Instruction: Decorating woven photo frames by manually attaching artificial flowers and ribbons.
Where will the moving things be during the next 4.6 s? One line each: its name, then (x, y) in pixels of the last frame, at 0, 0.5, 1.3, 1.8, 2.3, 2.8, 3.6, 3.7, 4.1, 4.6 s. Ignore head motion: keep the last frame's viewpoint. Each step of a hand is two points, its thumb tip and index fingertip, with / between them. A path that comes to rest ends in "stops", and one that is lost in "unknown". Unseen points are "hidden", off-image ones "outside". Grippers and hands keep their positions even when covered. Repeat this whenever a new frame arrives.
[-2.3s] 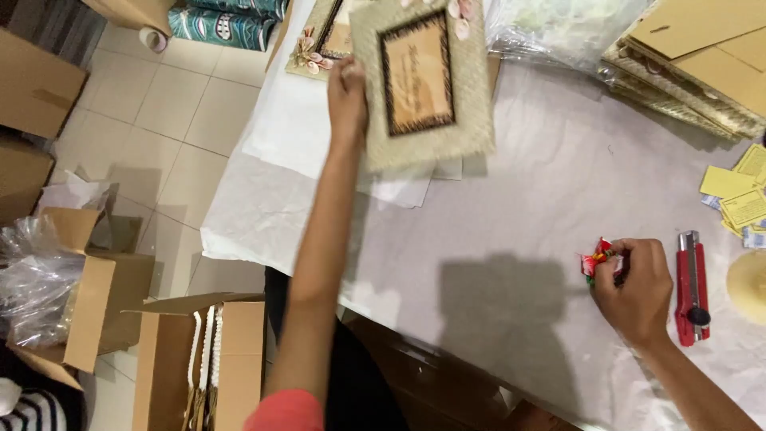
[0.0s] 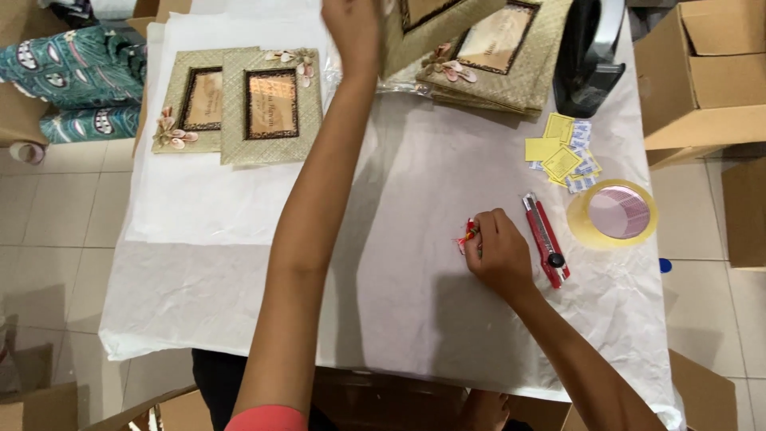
woven photo frame with shell flowers: (433, 22) (410, 218) (402, 231) (415, 223) stops
red floral fabric piece: (468, 236) (475, 231) (486, 223) (485, 222) (467, 186) (482, 184) (483, 182) (469, 180) stops
left hand: outside (324, 209)/(333, 204) (328, 211)/(323, 200) (365, 175)/(359, 173) stops
right hand: (475, 232)/(474, 222) (476, 229)/(485, 227) (501, 220)/(495, 211) (499, 219)/(486, 208) (464, 185)/(461, 176) (480, 182)/(478, 175) (482, 177)/(483, 170) (467, 184)/(471, 167) (451, 192)/(453, 163) (472, 192)/(464, 166)

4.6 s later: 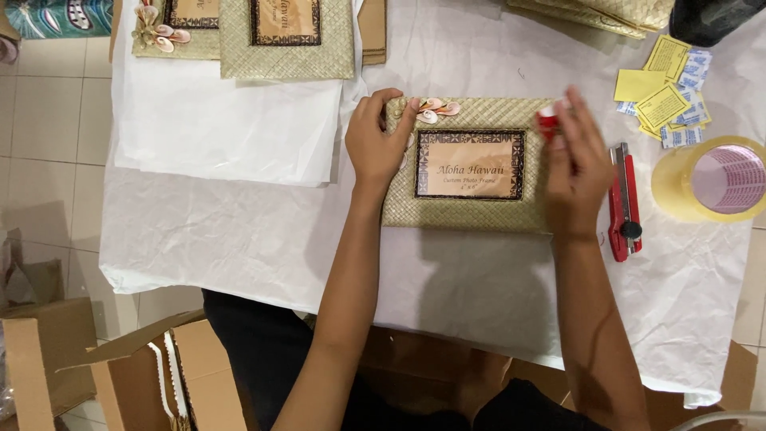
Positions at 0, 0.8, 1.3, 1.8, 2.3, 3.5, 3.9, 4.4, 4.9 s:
red floral fabric piece: (551, 120) (557, 114) (538, 119) (556, 120) (528, 118) (534, 118) (539, 114) (542, 110) (529, 118)
right hand: (559, 138)/(555, 101) (551, 132)/(560, 97) (527, 140)/(537, 103) (567, 130)/(563, 108) (530, 142)/(535, 100) (540, 138)/(551, 98) (550, 136)/(558, 97) (546, 136)/(555, 96) (534, 139)/(532, 108)

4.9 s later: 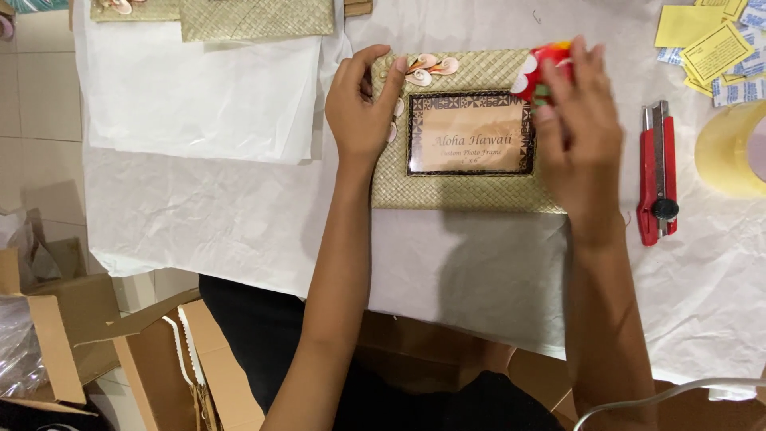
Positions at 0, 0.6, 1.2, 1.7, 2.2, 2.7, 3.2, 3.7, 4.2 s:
red floral fabric piece: (545, 73) (565, 105) (555, 158) (550, 175) (552, 177) (542, 179) (567, 163) (495, 134) (505, 146)
left hand: (401, 62)/(391, 52) (400, 61)/(392, 53) (399, 61)/(392, 51) (413, 97)/(381, 34) (433, 153)/(373, 61) (406, 145)/(367, 87) (400, 140)/(366, 92) (517, 165)/(498, 118) (520, 169)/(527, 173)
right hand: (551, 100)/(549, 60) (533, 138)/(563, 84) (489, 210)/(547, 147) (491, 221)/(532, 169) (492, 222)/(534, 168) (487, 224)/(525, 175) (589, 177)/(569, 156) (590, 69)/(574, 50) (545, 27)/(528, 20)

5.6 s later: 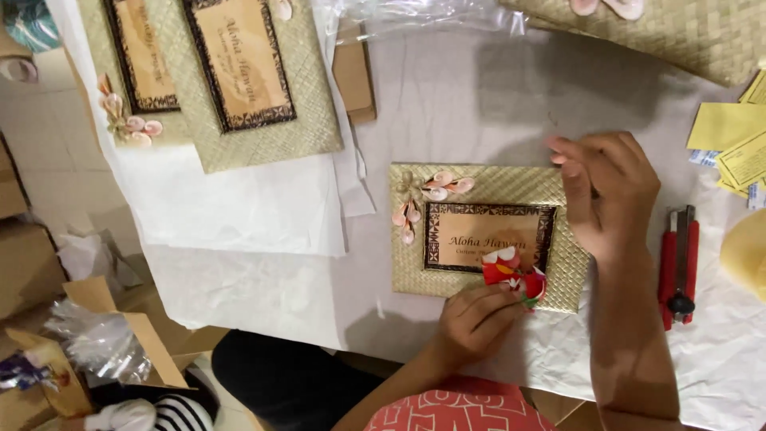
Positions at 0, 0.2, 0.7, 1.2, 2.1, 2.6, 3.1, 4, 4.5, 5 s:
woven photo frame with shell flowers: (488, 237) (482, 239) (480, 238) (480, 237) (480, 235) (483, 237) (478, 225) (474, 256) (473, 259) (476, 243)
red floral fabric piece: (515, 275) (509, 274) (504, 280) (503, 281) (519, 276) (518, 278) (513, 292) (537, 301) (530, 289) (521, 298)
left hand: (515, 312)/(520, 305) (513, 309)/(516, 302) (505, 312)/(511, 304) (505, 311)/(510, 306) (525, 306)/(527, 309) (518, 303)/(523, 305) (518, 308)/(516, 312) (537, 313)/(539, 307) (537, 305)/(540, 299) (512, 319)/(524, 307)
right hand: (574, 158)/(548, 143) (568, 159)/(543, 145) (526, 178)/(541, 156) (527, 184)/(540, 158) (531, 179)/(540, 157) (530, 176)/(540, 155) (532, 168)/(534, 161) (540, 240)/(537, 198) (552, 318)/(564, 280) (556, 313)/(556, 274)

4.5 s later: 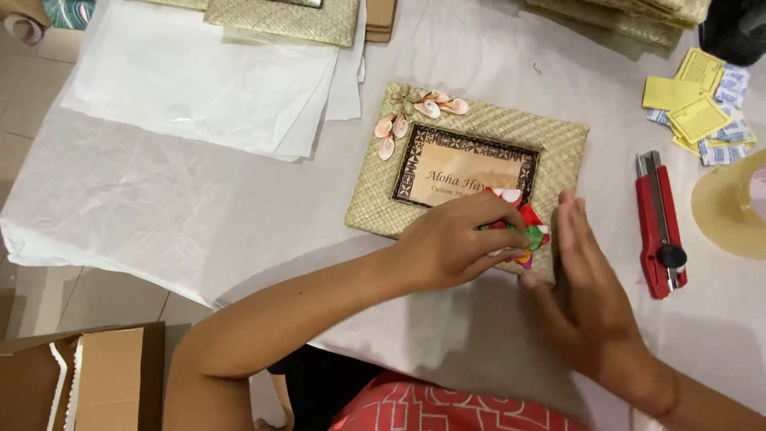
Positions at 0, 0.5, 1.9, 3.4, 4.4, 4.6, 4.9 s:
red floral fabric piece: (517, 226) (506, 231) (528, 236) (507, 241) (486, 240) (431, 222) (466, 208)
left hand: (520, 251)/(525, 241) (489, 258)/(504, 249) (503, 276)/(539, 264) (475, 268)/(499, 249) (462, 267)/(477, 244) (420, 253)/(425, 224) (454, 258)/(488, 246)
right hand: (530, 277)/(563, 201) (531, 287)/(547, 216) (537, 290)/(555, 217) (530, 292)/(547, 222) (537, 296)/(548, 229) stops

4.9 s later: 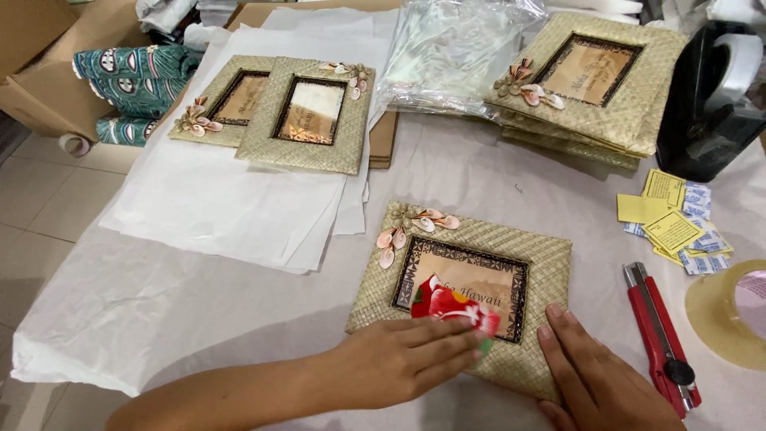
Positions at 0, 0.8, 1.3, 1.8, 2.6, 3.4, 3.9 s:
red floral fabric piece: (455, 311) (455, 316) (446, 308) (441, 313) (433, 322) (362, 355) (397, 335)
left hand: (447, 363)/(478, 350) (438, 372)/(467, 362) (436, 382)/(469, 356) (423, 354)/(450, 349) (401, 346)/(422, 342) (369, 336)/(383, 346) (409, 344)/(414, 310)
right hand: (541, 401)/(541, 330) (528, 400)/(520, 342) (524, 397)/(518, 337) (518, 392)/(516, 334) (515, 399)/(513, 336) (510, 404)/(514, 336) (521, 397)/(514, 337)

